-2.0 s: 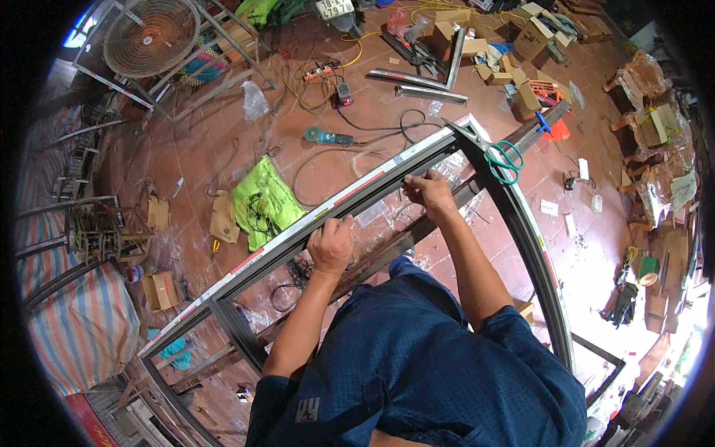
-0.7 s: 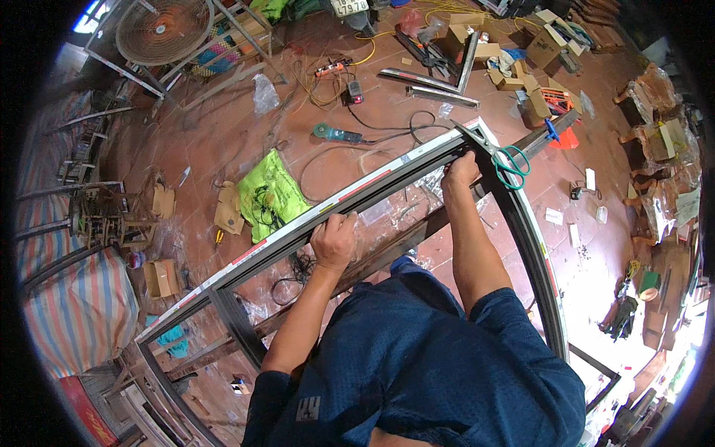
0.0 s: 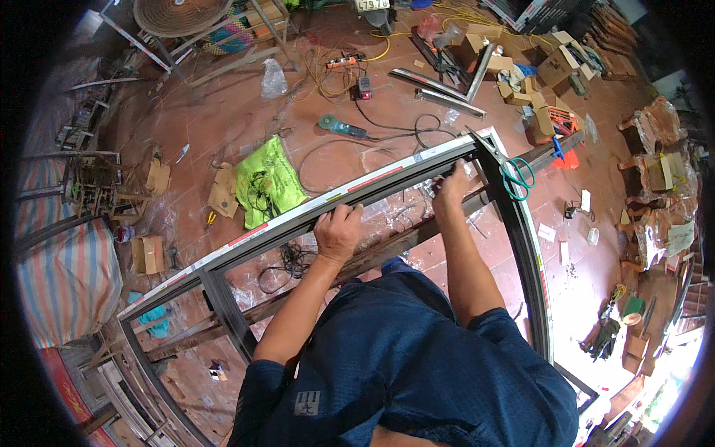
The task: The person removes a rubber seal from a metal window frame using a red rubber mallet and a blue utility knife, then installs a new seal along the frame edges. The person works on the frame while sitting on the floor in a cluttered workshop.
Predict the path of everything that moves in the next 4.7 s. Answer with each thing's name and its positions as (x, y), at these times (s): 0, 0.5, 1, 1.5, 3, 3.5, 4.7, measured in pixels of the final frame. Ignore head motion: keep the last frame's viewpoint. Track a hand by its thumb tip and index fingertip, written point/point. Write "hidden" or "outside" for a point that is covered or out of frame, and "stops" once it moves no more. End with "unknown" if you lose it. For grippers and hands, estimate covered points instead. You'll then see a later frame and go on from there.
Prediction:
black rubber seal strip: (380, 196) (380, 196) (372, 200) (341, 232) (325, 222) (317, 227) (312, 228)
left hand: (358, 214)/(359, 210) (358, 214)/(361, 209) (362, 212)/(362, 210) (316, 259)/(314, 258) (303, 239)/(299, 232) stops
right hand: (461, 159)/(446, 165) (465, 157)/(456, 163) (404, 184)/(397, 190) (388, 189)/(380, 196) (355, 206)/(352, 209) (342, 215)/(338, 219) (322, 222)/(318, 228)

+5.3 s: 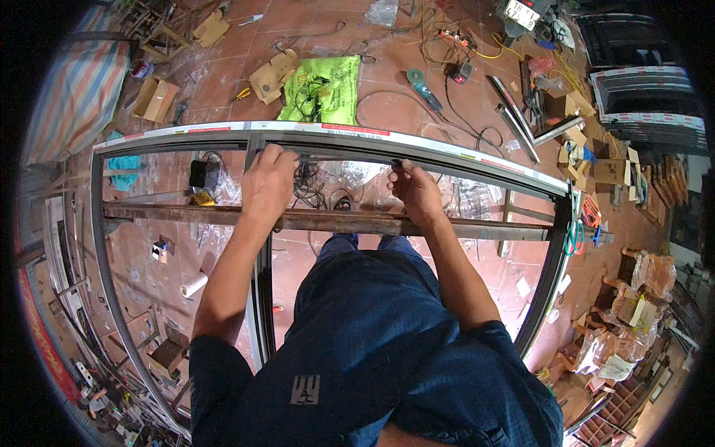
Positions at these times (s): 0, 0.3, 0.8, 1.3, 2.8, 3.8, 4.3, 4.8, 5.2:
black rubber seal strip: (349, 160) (350, 152) (347, 151) (342, 150) (323, 151) (315, 149) (319, 150) (327, 148) (337, 150)
left hand: (293, 164)/(293, 159) (295, 156)/(296, 152) (299, 156)/(303, 150) (301, 155)/(306, 148) (299, 159)/(306, 150) (304, 156)/(304, 152) (309, 163)/(312, 148) (316, 172)/(314, 149) (335, 176)/(334, 154)
right hand: (406, 163)/(398, 170) (405, 159)/(399, 160) (389, 156)/(382, 158) (378, 156)/(372, 159) (339, 154)/(333, 159) (324, 147)/(318, 151) (319, 149)/(312, 157) (337, 148)/(336, 152) (346, 151)/(346, 158)

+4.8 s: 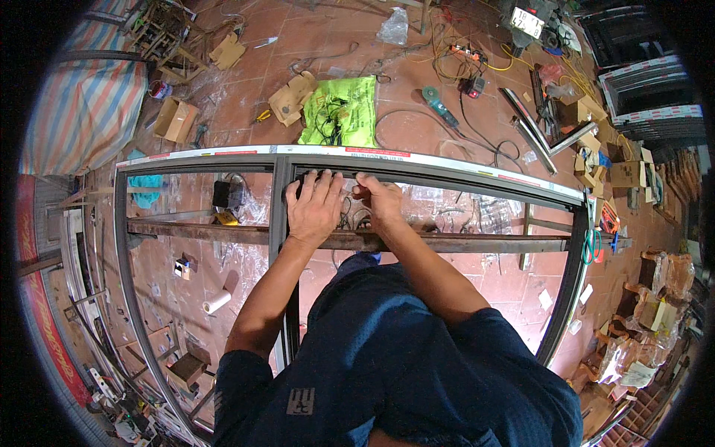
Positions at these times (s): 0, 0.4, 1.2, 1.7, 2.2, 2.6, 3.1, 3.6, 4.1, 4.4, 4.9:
black rubber seal strip: (350, 174) (360, 176) (374, 176) (379, 178) (395, 178) (402, 180) (418, 181) (433, 185) (440, 186) (448, 188) (454, 187)
left hand: (340, 198)/(338, 175) (358, 201)/(357, 180) (368, 198)/(368, 176) (375, 207)/(378, 179) (390, 207)/(391, 181) (396, 208)/(400, 182) (411, 210)/(417, 183) (426, 213)/(430, 186) (431, 216)/(438, 187) (441, 217)/(447, 190) (446, 217)/(455, 189)
right hand: (360, 174)/(359, 178) (368, 177)/(368, 183) (379, 177)/(372, 187) (386, 178)/(379, 188) (401, 181)/(392, 189) (409, 183)/(401, 190) (423, 183)/(415, 193) (439, 185)/(431, 194) (445, 186)/(437, 195) (452, 189)/(442, 198) (459, 187)/(450, 195)

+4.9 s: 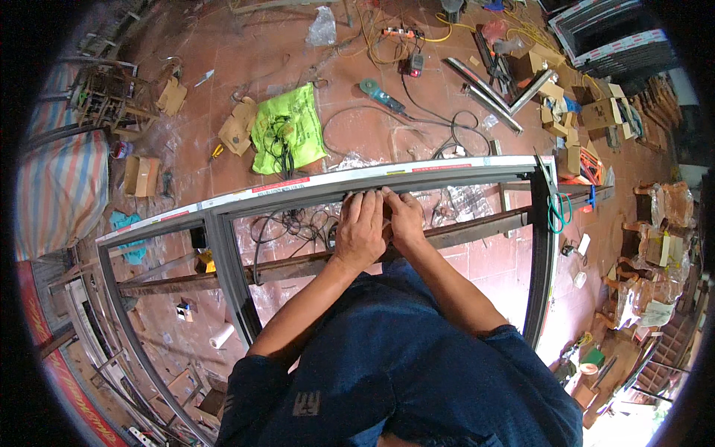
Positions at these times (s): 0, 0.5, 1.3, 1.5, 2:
black rubber seal strip: (381, 190) (389, 189) (401, 188) (408, 189) (417, 187)
left hand: (378, 223)/(378, 194) (390, 223)/(388, 192) (398, 224)/(400, 194) (405, 224)/(407, 192) (415, 220)/(416, 188)
right hand: (387, 187)/(381, 198) (395, 187)/(389, 197) (406, 187)/(403, 197) (414, 187)/(408, 199) (420, 186)/(417, 194)

